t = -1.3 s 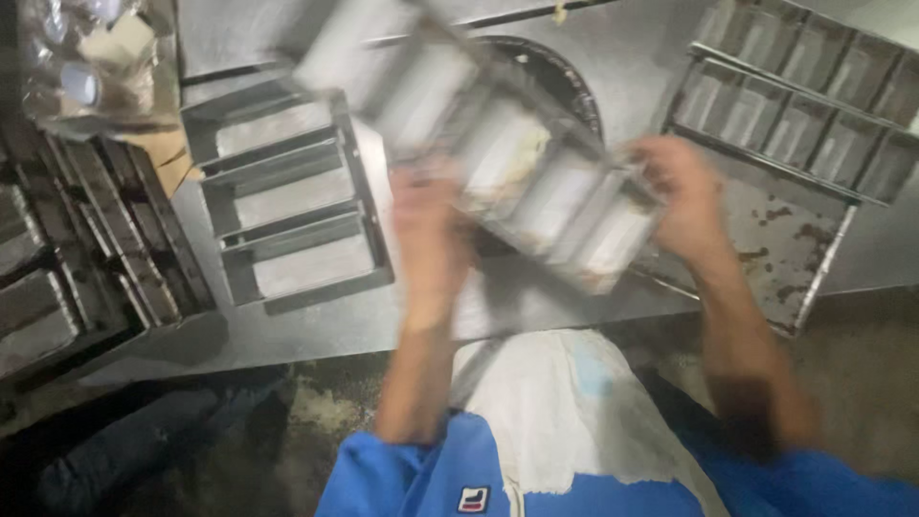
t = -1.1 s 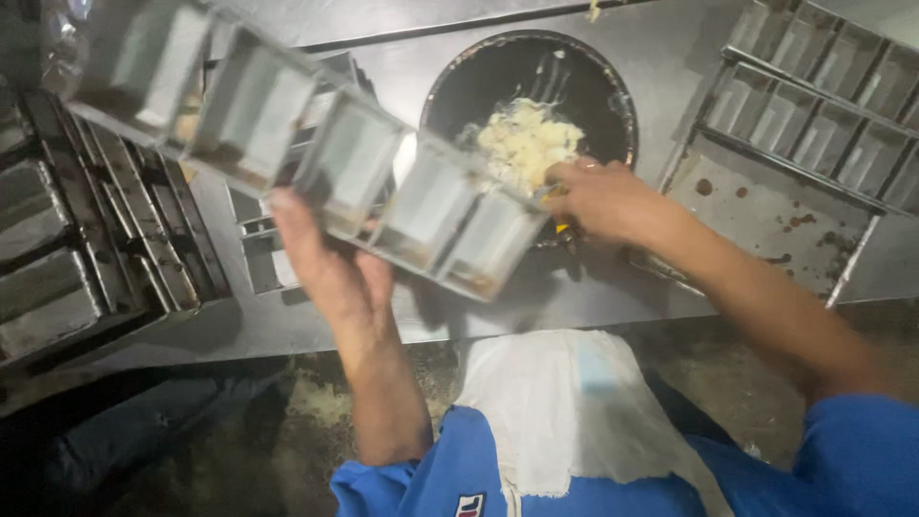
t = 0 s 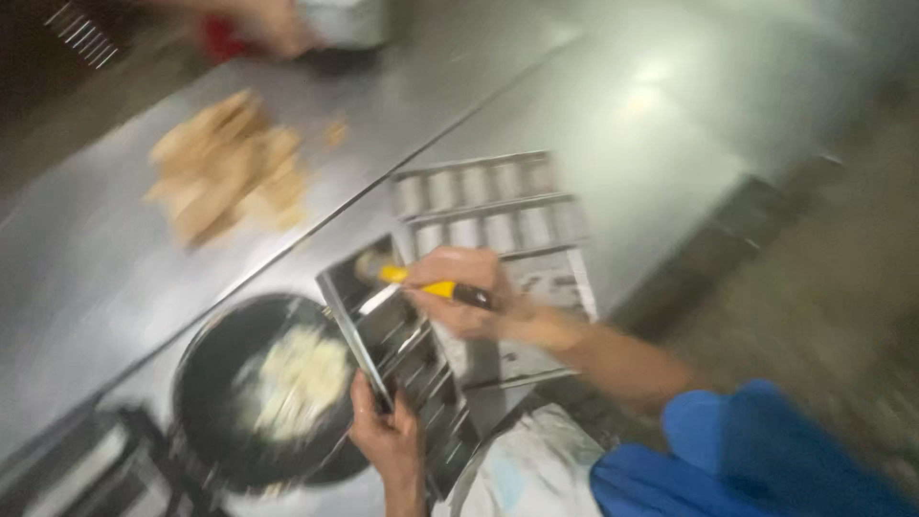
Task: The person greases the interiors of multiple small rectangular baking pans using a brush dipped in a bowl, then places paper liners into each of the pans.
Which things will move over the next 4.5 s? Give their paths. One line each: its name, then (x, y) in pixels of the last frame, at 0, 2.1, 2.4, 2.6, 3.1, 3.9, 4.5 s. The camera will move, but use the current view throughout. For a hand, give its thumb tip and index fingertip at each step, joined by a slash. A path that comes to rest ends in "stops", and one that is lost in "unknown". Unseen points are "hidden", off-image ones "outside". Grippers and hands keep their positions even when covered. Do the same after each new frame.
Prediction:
yellow-handled pastry brush: (424, 283) (458, 229) (439, 224) (372, 262) (335, 319) (363, 357) (364, 241)
five-compartment metal loaf pan strip: (402, 366) (416, 314) (432, 321) (381, 346) (332, 425) (360, 391) (338, 428)
left hand: (400, 381)/(376, 358) (422, 357)/(408, 352) (435, 359)/(421, 350) (405, 387)/(393, 388) (364, 455)/(356, 450) (384, 425)/(372, 422) (365, 453)/(353, 444)
right hand: (421, 288)/(410, 280) (443, 231)/(443, 228) (428, 227)/(421, 224) (367, 270)/(361, 267) (333, 327)/(333, 328) (382, 366)/(367, 375) (362, 249)/(360, 249)

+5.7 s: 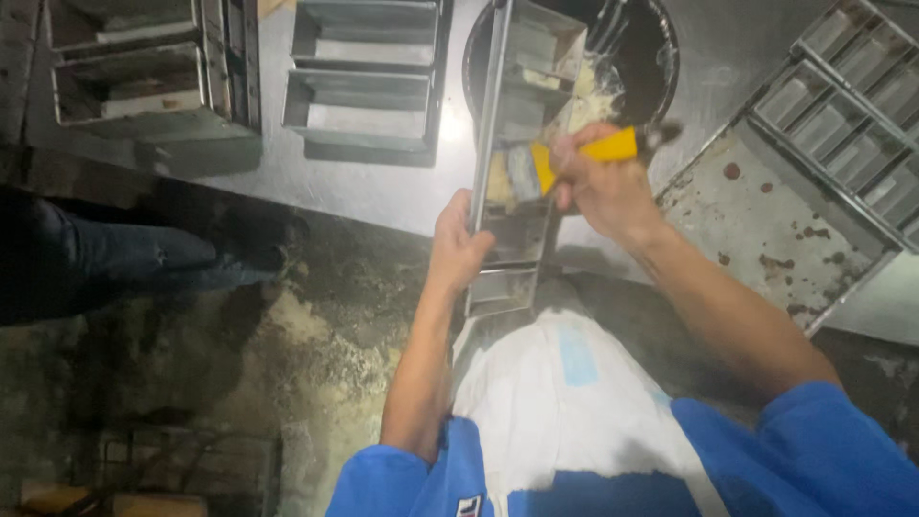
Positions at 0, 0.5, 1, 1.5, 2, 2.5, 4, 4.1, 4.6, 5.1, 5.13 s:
yellow-handled pastry brush: (574, 155) (616, 71) (542, 206) (511, 264) (582, 194) (696, 92) (540, 252) (550, 239) (541, 241) (753, 269) (802, 283)
five-compartment metal loaf pan strip: (520, 165) (458, 160) (442, 144) (486, 156) (460, 131) (429, 151) (401, 109) (380, 97) (394, 58) (539, 100) (572, 109)
left hand: (485, 237)/(490, 206) (453, 211)/(446, 195) (450, 177)/(457, 172) (461, 173)/(473, 180) (447, 176)/(453, 175) (444, 203)/(439, 181) (450, 143)/(442, 131) (444, 140)/(435, 136) (449, 139)/(431, 124) (532, 159)/(511, 151) (554, 175)/(538, 167)
right hand: (552, 169)/(551, 168) (609, 76)/(618, 75) (534, 217)/(524, 206) (523, 269)/(506, 257) (568, 195)/(572, 197) (685, 100)/(694, 93) (546, 264)/(545, 259) (559, 263)/(550, 255) (526, 239)/(533, 231) (737, 270)/(741, 271) (788, 282)/(801, 289)

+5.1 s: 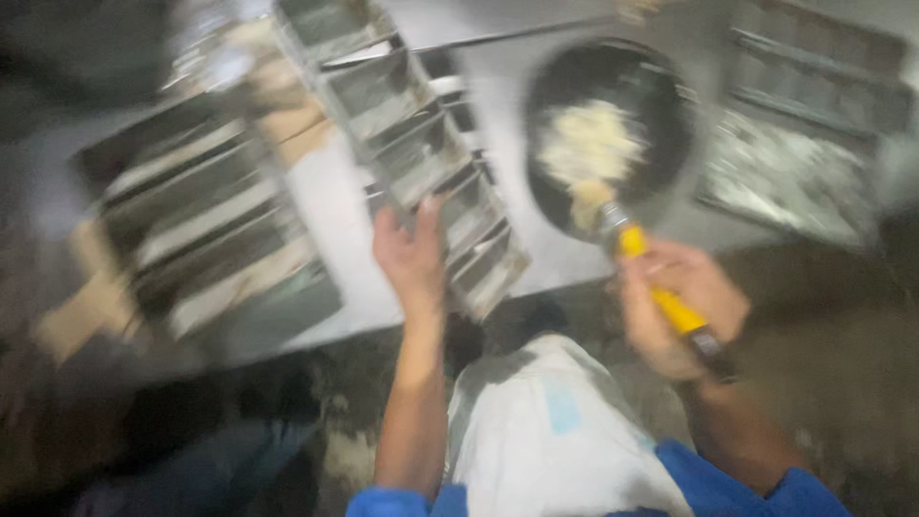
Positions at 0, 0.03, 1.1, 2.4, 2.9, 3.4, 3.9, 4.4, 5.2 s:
yellow-handled pastry brush: (649, 273) (691, 278) (841, 474) (620, 188) (619, 156) (549, 196) (577, 220) (664, 225) (656, 274)
five-compartment metal loaf pan strip: (416, 158) (443, 162) (699, 285) (751, 280) stops
five-compartment metal loaf pan strip: (818, 98) (818, 98) (818, 98) (320, 452) (323, 349) (445, 294) (526, 306) (585, 311) (635, 298)
left hand: (438, 204)/(424, 200) (460, 215)/(451, 210) (721, 293)/(717, 300) (379, 393)/(346, 340) (336, 344)/(341, 331) (445, 319)/(434, 307) (484, 323)/(467, 320) (507, 328)/(497, 322) (541, 313)/(537, 303)
right hand: (636, 275)/(640, 276) (680, 280)/(691, 285) (868, 497)/(862, 491) (619, 192)/(620, 192) (600, 151)/(608, 152) (525, 196)/(540, 189) (564, 219)/(569, 218) (658, 215)/(669, 214) (644, 285)/(647, 277)

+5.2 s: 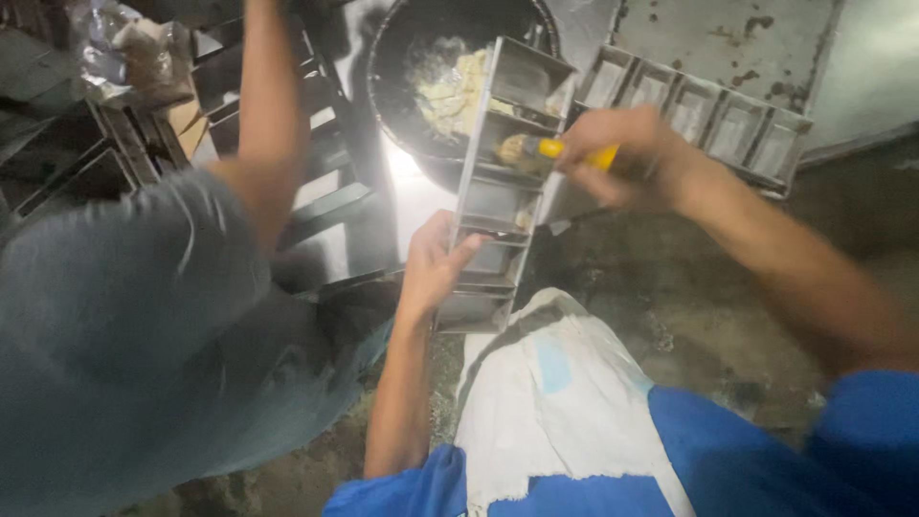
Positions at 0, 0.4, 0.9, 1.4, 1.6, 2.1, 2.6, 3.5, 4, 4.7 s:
yellow-handled pastry brush: (572, 152) (562, 162) (495, 205) (523, 15) (533, 100) (455, 168) (488, 231) (529, 256) (568, 221) (914, 248)
five-compartment metal loaf pan strip: (500, 194) (453, 177) (446, 187) (392, 226) (387, 192) (411, 182) (405, 172) (435, 134) (501, 112) (717, 32)
left hand: (483, 240)/(479, 231) (466, 225)/(457, 220) (450, 246)/(437, 242) (406, 254)/(399, 253) (404, 231)/(406, 224) (412, 223)/(413, 215) (410, 200)/(418, 205) (425, 158)/(442, 170) (482, 133)/(488, 161) (735, 67)/(717, 80)
right hand: (565, 170)/(562, 160) (539, 168)/(548, 162) (481, 206)/(486, 197) (513, 20)/(516, 13) (516, 104)/(514, 97) (447, 177)/(458, 169) (466, 241)/(470, 233) (520, 256)/(533, 247) (570, 233)/(556, 212) outside

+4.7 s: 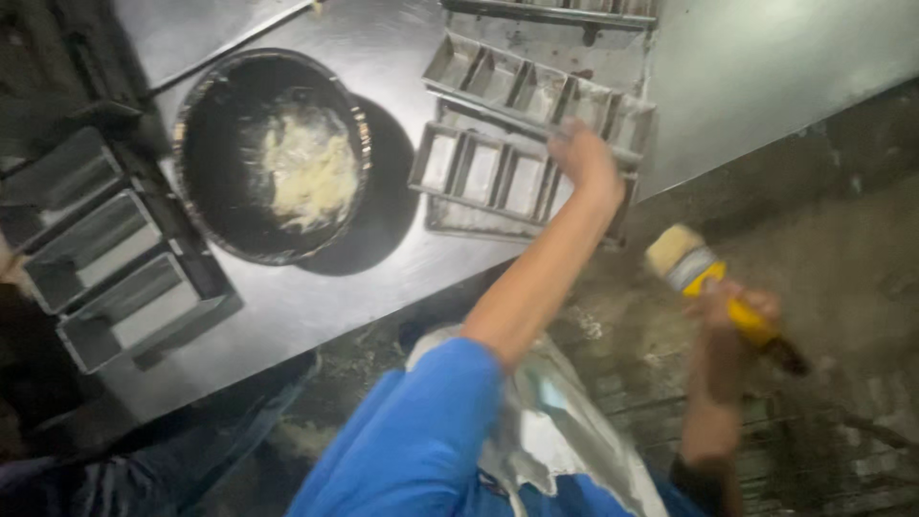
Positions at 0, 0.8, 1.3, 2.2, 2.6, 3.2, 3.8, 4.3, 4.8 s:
yellow-handled pastry brush: (722, 297) (802, 253) (305, 131) (200, 248) (203, 275) (212, 262) (257, 259) (257, 247) (325, 90)
five-compartment metal loaf pan strip: (540, 98) (501, 92) stops
five-compartment metal loaf pan strip: (553, 7) (571, 22) (134, 349) (206, 335) (219, 348) (240, 315) (235, 316) (239, 311) (197, 325)
left hand: (568, 123)/(561, 129) outside/(475, 13) (181, 379)/(188, 357) (244, 361)/(241, 359) (244, 367)/(245, 359) (269, 337)/(264, 334) (258, 335)/(255, 329) (264, 334)/(257, 334) (233, 341)/(235, 336)
right hand: (728, 272)/(745, 276) (699, 251)/(719, 256) (298, 127)/(295, 119) (184, 253)/(184, 251) (234, 281)/(201, 288) (207, 268)/(199, 274) (251, 272)/(245, 261) (242, 264)/(249, 254) (317, 103)/(321, 90)

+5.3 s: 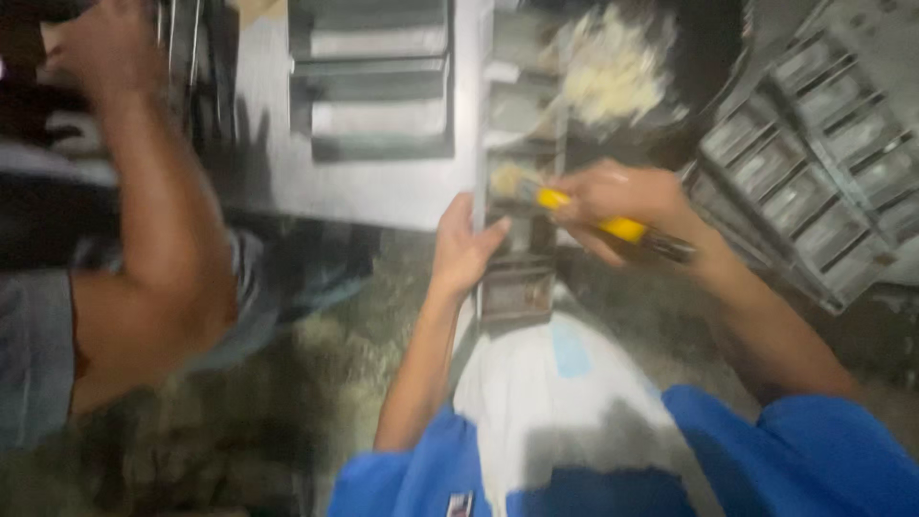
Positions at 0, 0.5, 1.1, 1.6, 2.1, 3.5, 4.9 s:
yellow-handled pastry brush: (586, 213) (589, 217) (641, 239) (594, 231) (546, 267) (565, 268) (579, 228)
five-compartment metal loaf pan strip: (520, 172) (530, 186) (542, 168) (532, 155) (535, 159) (495, 131) (490, 136)
left hand: (503, 224)/(495, 205) (495, 241)/(500, 208) (504, 234)/(511, 209) (511, 192)/(513, 183) (509, 182)/(505, 194) (473, 166)/(484, 163) (476, 186)/(489, 196)
right hand: (556, 220)/(559, 209) (579, 218)/(588, 204) (600, 243)/(614, 238) (561, 258)/(569, 231) (565, 289)/(551, 271) (557, 277)/(558, 264) (552, 223)/(561, 218)

